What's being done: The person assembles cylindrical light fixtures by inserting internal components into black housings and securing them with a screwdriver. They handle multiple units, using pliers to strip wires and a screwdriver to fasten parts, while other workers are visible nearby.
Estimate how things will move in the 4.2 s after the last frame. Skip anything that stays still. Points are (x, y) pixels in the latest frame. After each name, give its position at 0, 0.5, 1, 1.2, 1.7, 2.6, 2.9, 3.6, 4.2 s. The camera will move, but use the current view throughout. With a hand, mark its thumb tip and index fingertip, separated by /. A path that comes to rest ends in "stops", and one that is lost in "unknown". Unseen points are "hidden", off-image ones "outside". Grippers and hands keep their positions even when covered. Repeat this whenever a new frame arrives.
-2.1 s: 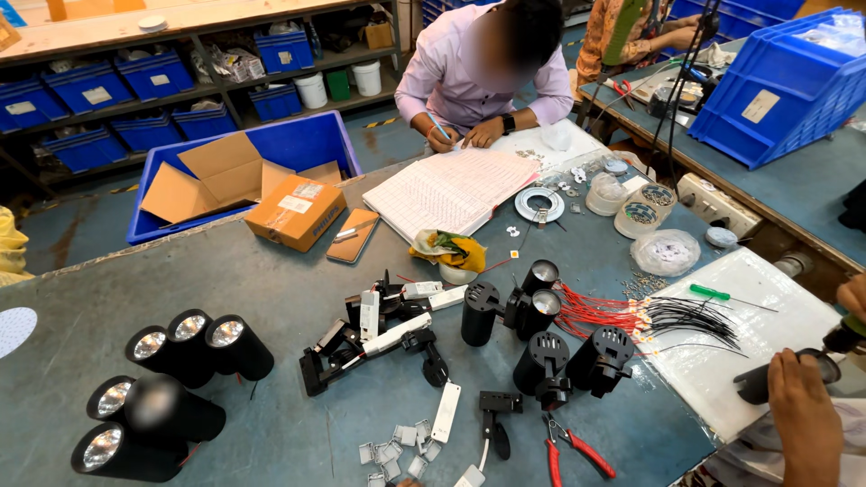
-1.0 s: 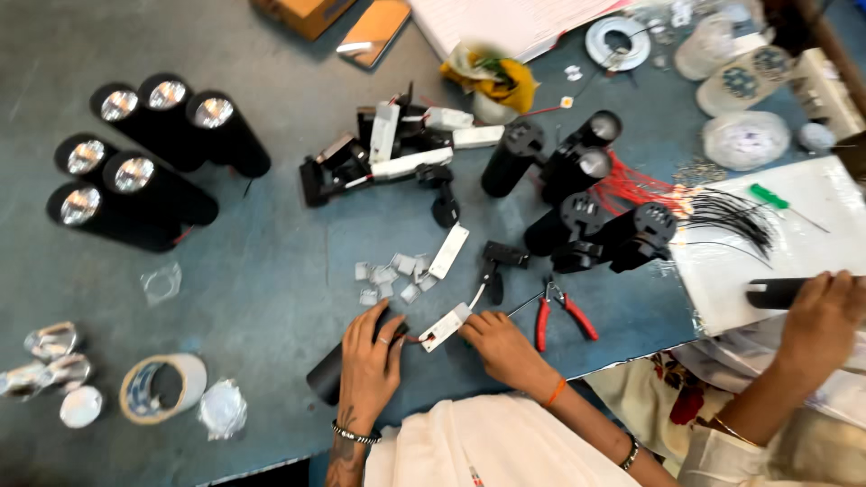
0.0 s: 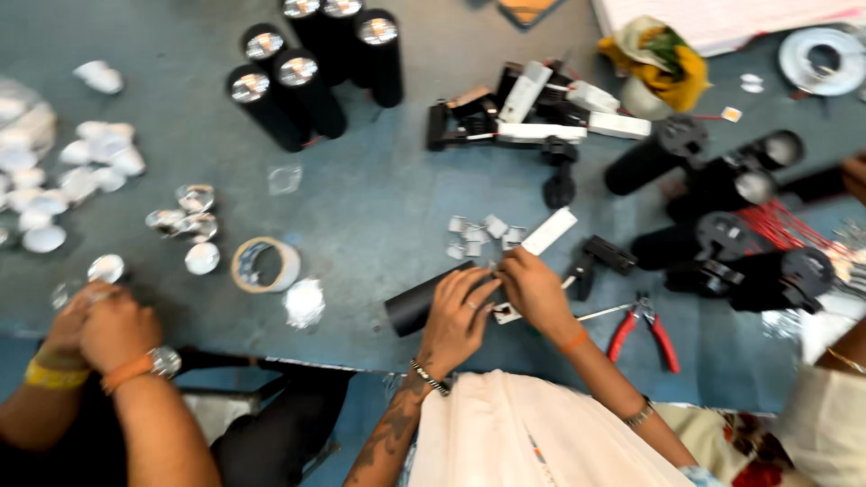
small grey plastic cap: (497, 269) (506, 291) (515, 288) (517, 290) (498, 299) (491, 303) (491, 306) (489, 307) hidden
left hand: (489, 306)/(497, 279) (500, 300)/(499, 288) (509, 304)/(510, 282) (508, 310)/(512, 287) (472, 328)/(487, 299) (473, 326)/(484, 308) (472, 329)/(484, 308) (472, 330)/(485, 310) (475, 336)/(486, 318)
right hand: (500, 277)/(503, 269) (516, 295)/(513, 280) (519, 301)/(523, 270) (518, 303)/(519, 273) (509, 321)/(506, 296) (500, 323)/(489, 303) stops

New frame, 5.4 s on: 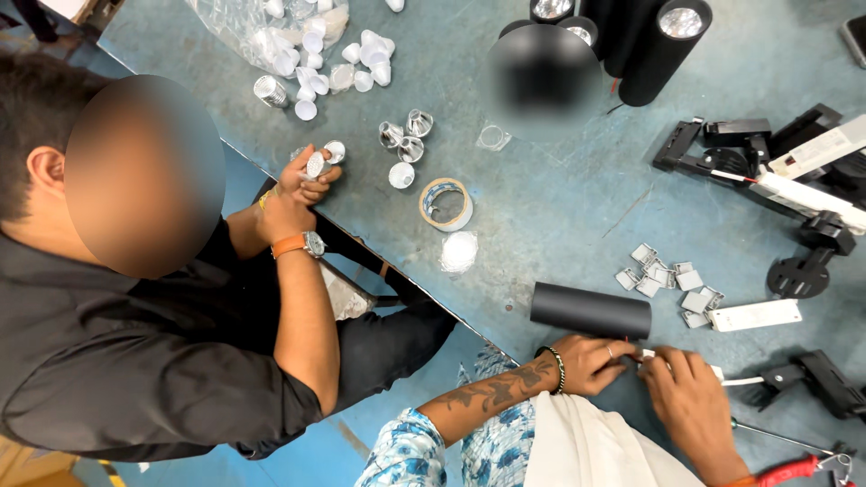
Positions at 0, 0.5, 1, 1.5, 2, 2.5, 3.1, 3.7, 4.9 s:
black track adapter with round end cap: (805, 381) (805, 381) (805, 381) (805, 381) (805, 381) (805, 381) (805, 381) (805, 381) (769, 383)
left hand: (620, 369)/(633, 355) (618, 369)/(627, 362) (620, 382)/(639, 346) (626, 383)/(645, 339) (624, 377)/(629, 340) (613, 375)/(627, 320) (617, 369)/(633, 339) (623, 380)/(615, 360) (625, 361)/(626, 352)
right hand: (646, 378)/(649, 361) (636, 383)/(649, 355) (636, 377)/(647, 355) (648, 386)/(654, 361) (645, 385)/(648, 362) (651, 378)/(664, 363) (633, 387)/(643, 367) (640, 378)/(654, 358) (746, 359)/(779, 336)

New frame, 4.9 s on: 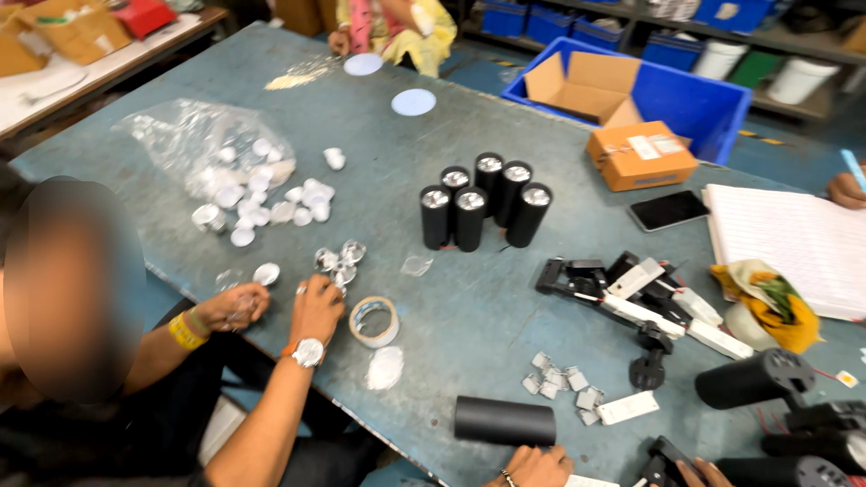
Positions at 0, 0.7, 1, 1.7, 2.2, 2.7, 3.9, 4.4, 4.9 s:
black cylindrical housing: (505, 421) (505, 421) (505, 421) (505, 421) (495, 417) (548, 415) (568, 413) hidden hidden
white LED driver box: (590, 482) (606, 484) (613, 485) (606, 483) outside (663, 445) (594, 395) hidden hidden
black track adapter with round end cap: (667, 465) (679, 476) (669, 476) (654, 470) (699, 485) (757, 476) (679, 394) (596, 417) (612, 428)
left hand: (560, 475)/(559, 467) (621, 481)/(610, 474) outside/(604, 469) outside/(614, 476) (581, 460)/(588, 401) (577, 440)/(570, 382) (596, 420)/(587, 385) (589, 430)/(606, 400) (581, 415)/(597, 392)
right hand: (645, 441)/(659, 415) (676, 465)/(715, 452) (681, 486)/(712, 478) (683, 481)/(659, 481) (696, 476)/(678, 461) (804, 462)/(772, 439) (634, 394)/(637, 353) (600, 428)/(609, 389) (686, 484)/(743, 408)

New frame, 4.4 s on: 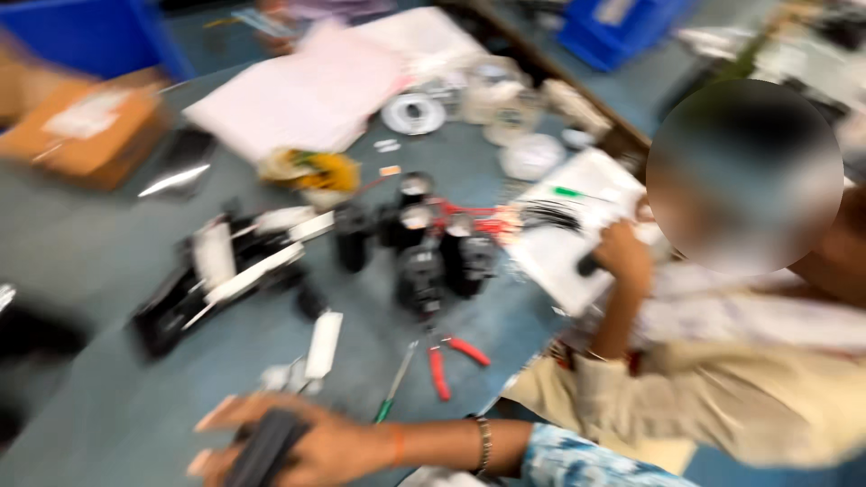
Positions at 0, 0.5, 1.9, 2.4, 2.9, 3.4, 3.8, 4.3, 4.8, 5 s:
black cylindrical housing: hidden hidden (259, 463) (260, 461) (273, 452) (261, 456) (236, 470) (259, 477) stops
white LED driver box: hidden hidden (218, 452) (214, 447) (250, 423) (190, 463) (226, 444) (243, 443) (259, 426) outside
black track adapter with round end cap: (265, 449) (293, 432) (271, 404) (256, 397) (262, 392) (273, 389) (269, 444) (281, 421) (274, 399) (272, 397)
left hand: (280, 452)/(259, 423) (262, 454)/(248, 425) (243, 464)/(185, 427) (256, 446)/(169, 400) (289, 481)/(221, 409) (255, 486)/(195, 438) (258, 436)/(203, 438) (263, 459)/(248, 418) outside/(230, 413) (299, 474)/(241, 414)
right hand: (258, 482)/(223, 451) (339, 431)/(319, 321) (282, 439)/(249, 375) (261, 437)/(240, 355) (269, 437)/(242, 352) (278, 432)/(255, 350) outside/(230, 412) (288, 460)/(245, 390) (283, 437)/(252, 357) (277, 436)/(250, 351)

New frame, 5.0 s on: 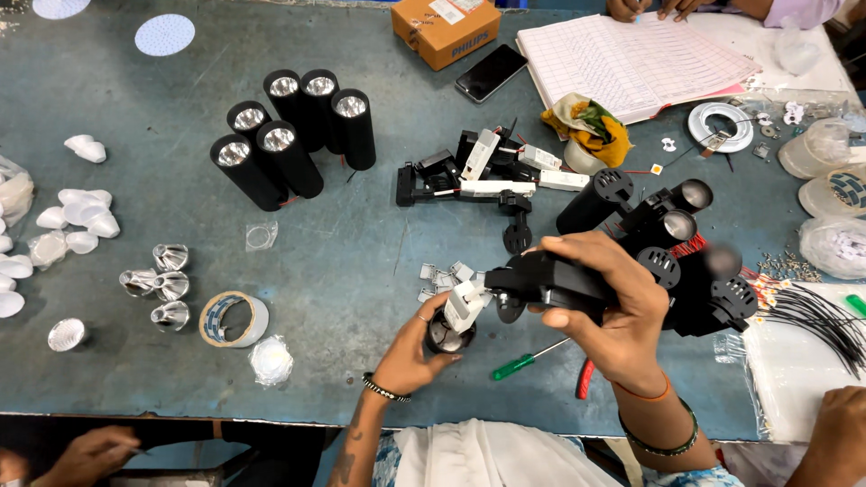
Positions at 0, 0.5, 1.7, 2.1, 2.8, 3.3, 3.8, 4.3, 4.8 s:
black cylindrical housing: (448, 334) (430, 322) (435, 306) (433, 301) (444, 317) (446, 323) (443, 324) (460, 338) (431, 313)
white LED driver box: (463, 306) (457, 297) (446, 283) (461, 290) (440, 313) (438, 315) (436, 317) (470, 341) (434, 307)
black track adapter with round end cap: (548, 284) (535, 276) (545, 244) (550, 254) (487, 309) (494, 307) (498, 300) (511, 298) (479, 338)
left hand: (462, 359)/(453, 288) (468, 331)/(447, 272) (447, 304)/(435, 272) (460, 311)/(458, 251) (448, 318)/(438, 303) (441, 325)/(438, 299) (439, 326)/(436, 305) (465, 348)/(467, 327) (433, 311)/(427, 293)
right hand: (537, 313)/(550, 242) (529, 304)/(543, 239) (580, 244)/(568, 211) (582, 252)/(571, 220) (496, 328)/(483, 291) (501, 321)/(490, 288) (535, 296)/(511, 283) (546, 274)/(513, 277) (494, 368)/(494, 332)

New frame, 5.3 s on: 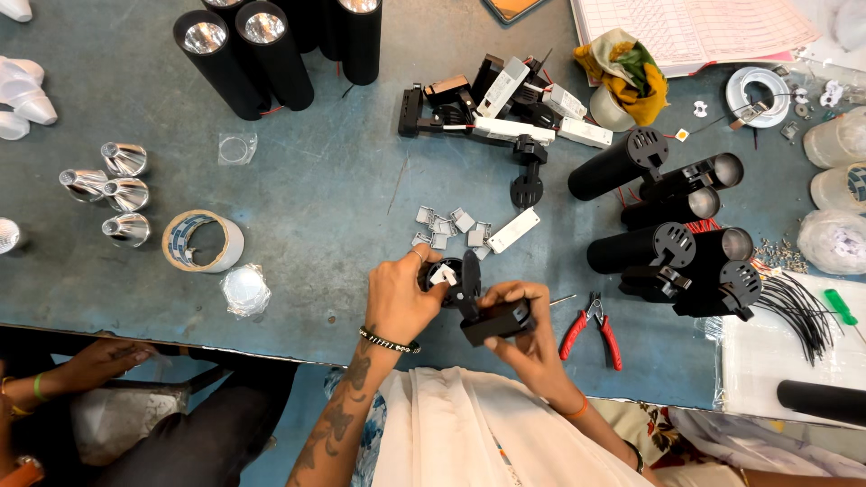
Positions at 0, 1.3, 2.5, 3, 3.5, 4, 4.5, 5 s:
black track adapter with round end cap: (486, 307) (480, 307) (470, 301) (475, 317) (471, 305) (468, 298) (469, 301) (465, 305)
left hand: (444, 282)/(435, 262) (443, 282)/(438, 259) (460, 241)/(466, 236) (480, 237)/(467, 245) (483, 252)/(491, 256) (464, 312)/(430, 257) (466, 303)/(445, 271) (468, 307)/(444, 277)
right hand: (487, 342)/(508, 302) (498, 344)/(498, 312) (492, 336)/(486, 302) (480, 342)/(475, 299) (459, 329)/(483, 286) (455, 326)/(485, 293) (456, 328)/(483, 294) (451, 335)/(478, 283)

